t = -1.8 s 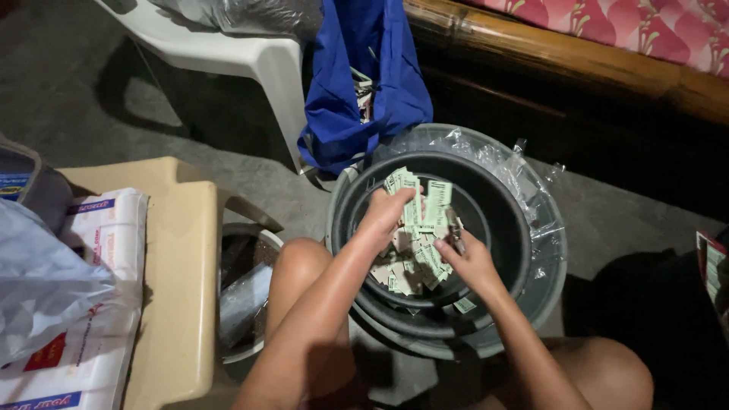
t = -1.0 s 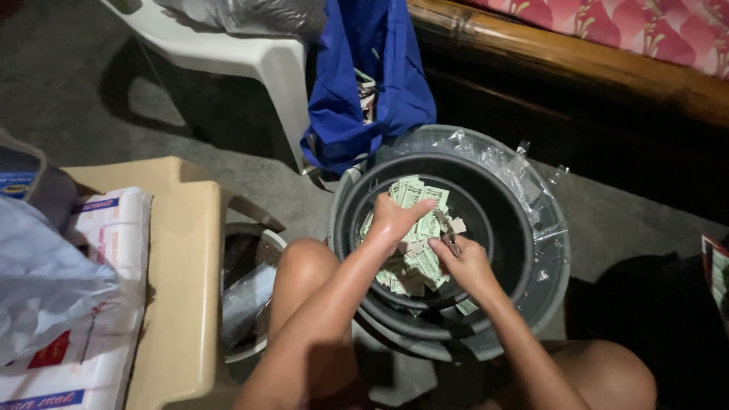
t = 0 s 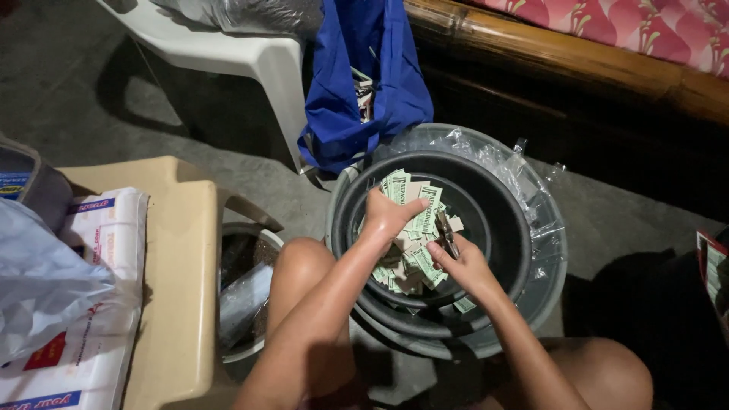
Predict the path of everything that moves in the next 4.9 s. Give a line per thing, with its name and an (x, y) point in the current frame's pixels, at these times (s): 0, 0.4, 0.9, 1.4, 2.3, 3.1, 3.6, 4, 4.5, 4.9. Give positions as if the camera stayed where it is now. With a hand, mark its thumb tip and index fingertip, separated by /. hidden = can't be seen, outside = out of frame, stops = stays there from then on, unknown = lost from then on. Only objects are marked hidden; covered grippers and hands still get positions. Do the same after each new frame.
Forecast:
metal hole punch: (445, 235) (443, 233) (450, 227) (460, 219) (450, 231) (451, 230) (453, 229) (450, 231) (445, 236) (454, 233)
left hand: (425, 204)/(403, 191) (430, 205)/(402, 189) (428, 200)/(415, 195) (433, 209)/(420, 204) (425, 207)/(412, 204) (428, 206)/(412, 201) (417, 194)/(409, 201) (415, 201)/(408, 201) (433, 206)/(412, 200) (430, 201)/(415, 200)
right hand: (425, 241)/(434, 252) (422, 247)/(440, 264) (436, 240)/(444, 233) (434, 239)/(450, 227) (429, 238)/(440, 253) (430, 234)/(438, 243) (435, 238)/(444, 245) (427, 238)/(435, 245) (425, 247)/(436, 260) (435, 247)/(453, 252)

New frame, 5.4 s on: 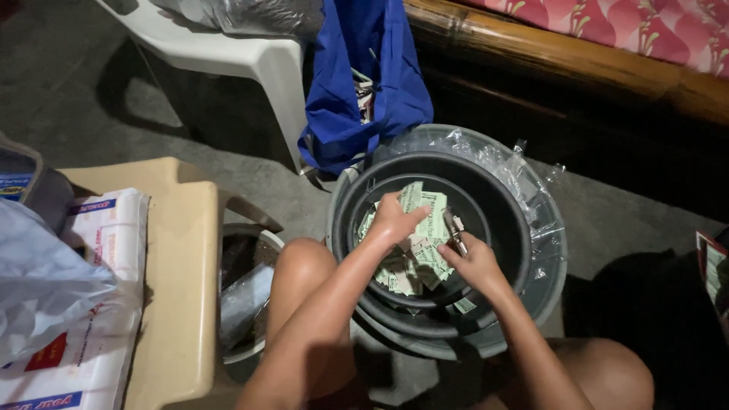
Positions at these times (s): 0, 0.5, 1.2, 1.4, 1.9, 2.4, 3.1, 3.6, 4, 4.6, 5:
metal hole punch: (454, 232) (447, 236) (483, 218) (480, 215) (453, 228) (450, 238) (447, 233) stops
bunch of green paper labels: (420, 202) (416, 198) (424, 219) (433, 230) (416, 197) (417, 196) (412, 195) (417, 195) stops
left hand: (428, 209)/(417, 206) (432, 206)/(422, 200) (439, 229)/(436, 227) (441, 246)/(432, 238) (433, 200)/(421, 191) (433, 201)/(423, 199) (422, 198)/(419, 203) (419, 201)/(404, 197) (431, 209)/(416, 206) (427, 205)/(408, 201) (427, 208)/(409, 206)
right hand: (436, 246)/(448, 251) (423, 242)/(436, 252) (455, 231)/(465, 222) (451, 231)/(460, 217) (435, 237)/(441, 241) (435, 248)/(450, 259) (426, 243)/(435, 251) (426, 242)/(434, 249) (430, 245)/(443, 261) (428, 244)/(433, 247) (427, 247)/(436, 259)

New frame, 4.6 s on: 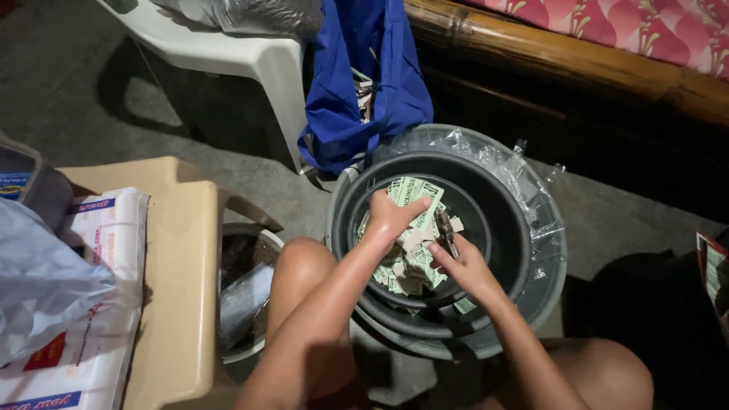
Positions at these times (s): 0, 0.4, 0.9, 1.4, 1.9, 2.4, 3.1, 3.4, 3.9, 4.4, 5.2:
metal hole punch: (445, 232) (444, 233) (470, 223) (486, 213) (465, 221) (450, 232) (452, 230) (444, 235) (459, 224) (442, 228) (448, 221)
bunch of green paper labels: (416, 195) (418, 197) (415, 198) (430, 218) (427, 207) (423, 196) (417, 196) (415, 194) (413, 199) (419, 199) (419, 199)
left hand: (428, 204)/(409, 200) (428, 208)/(410, 206) (415, 200)/(406, 207) (444, 242)/(437, 221) (427, 210)/(417, 205) (430, 200)/(421, 194) (414, 197)/(406, 198) (431, 204)/(421, 200) (406, 193)/(413, 199) (426, 203)/(420, 199) (412, 189)/(405, 186)
right hand: (428, 243)/(434, 247) (427, 246)/(437, 258) (446, 236)/(458, 242) (460, 227)/(469, 209) (444, 238)/(447, 235) (433, 240)/(441, 254) (432, 242)/(437, 250) (425, 245)/(435, 259) (449, 250)/(453, 237) (442, 235)/(439, 251) (449, 229)/(444, 253)

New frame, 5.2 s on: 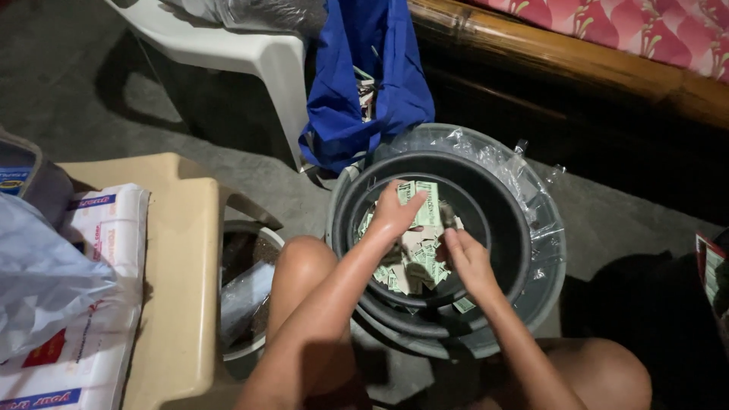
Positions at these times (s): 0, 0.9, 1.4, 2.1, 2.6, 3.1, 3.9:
metal hole punch: (449, 221) (433, 226) (453, 236) outside (370, 22) (390, 21) (435, 224)
bunch of green paper labels: (419, 199) (421, 203) (403, 227) stops
left hand: (413, 190)/(405, 187) (430, 201)/(428, 199) (440, 219)/(455, 196) (397, 38)/(397, 35) (367, 53)/(368, 60) (378, 55)/(380, 65) (397, 217)/(395, 203)
right hand: (449, 230)/(444, 253) (436, 240)/(441, 259) (464, 233)/(446, 246) (403, 44)/(398, 15) (375, 52)/(382, 45) (379, 59)/(385, 60) (484, 253)/(501, 246)

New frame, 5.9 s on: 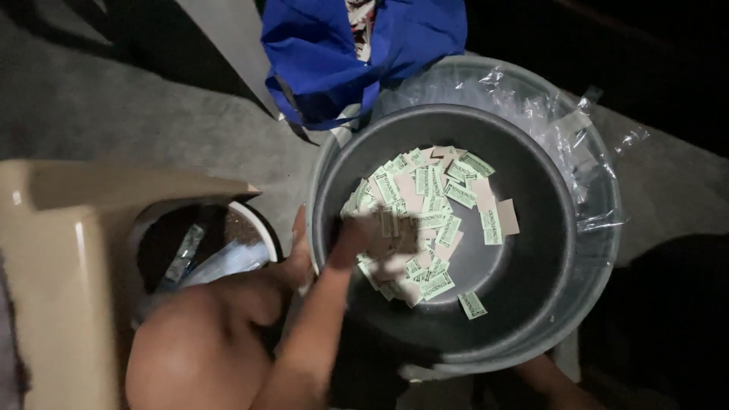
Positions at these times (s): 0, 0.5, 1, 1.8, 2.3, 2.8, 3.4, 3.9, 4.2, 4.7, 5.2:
bunch of green paper labels: (412, 225) (400, 227) (410, 230) (459, 206) (460, 220) outside outside outside outside outside outside
left hand: (372, 219)/(373, 223) (382, 240)/(369, 235) (409, 223)/(387, 215) (431, 210)/(418, 169) (450, 197)/(428, 159) outside outside outside outside outside outside
right hand: (676, 321)/(673, 291) (412, 230)/(421, 225) (423, 239)/(428, 228) (453, 228)/(470, 217) (450, 215)/(489, 196) (35, 401)/(44, 331) outside/(60, 362) outside/(76, 346) (133, 371)/(114, 330) (84, 385)/(53, 368) (87, 403)/(61, 361)

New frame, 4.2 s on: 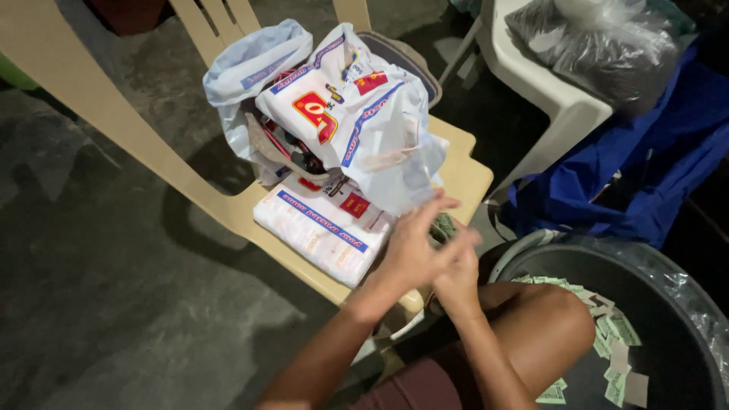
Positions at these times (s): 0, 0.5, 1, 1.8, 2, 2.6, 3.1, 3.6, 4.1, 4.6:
bunch of green paper labels: (442, 230) (440, 233) (440, 234) (441, 237) (442, 240) (444, 237) (441, 242) (438, 245) (438, 238) (445, 245)
left hand: (469, 235)/(459, 201) (448, 212)/(440, 199) (433, 207)/(430, 196) (419, 196)/(428, 198) (440, 211)/(437, 198) (451, 223)/(447, 202) (424, 195)/(435, 207) (429, 200)/(438, 205) (454, 222)/(433, 206) (434, 204)/(433, 215)
right hand: (421, 256)/(446, 228) (428, 240)/(444, 220) (421, 249)/(450, 220) (426, 250)/(457, 222) (429, 251)/(450, 225) (428, 250)/(460, 215) (433, 251)/(447, 230) (427, 251)/(438, 225) (432, 253)/(448, 226) (437, 251)/(447, 229)

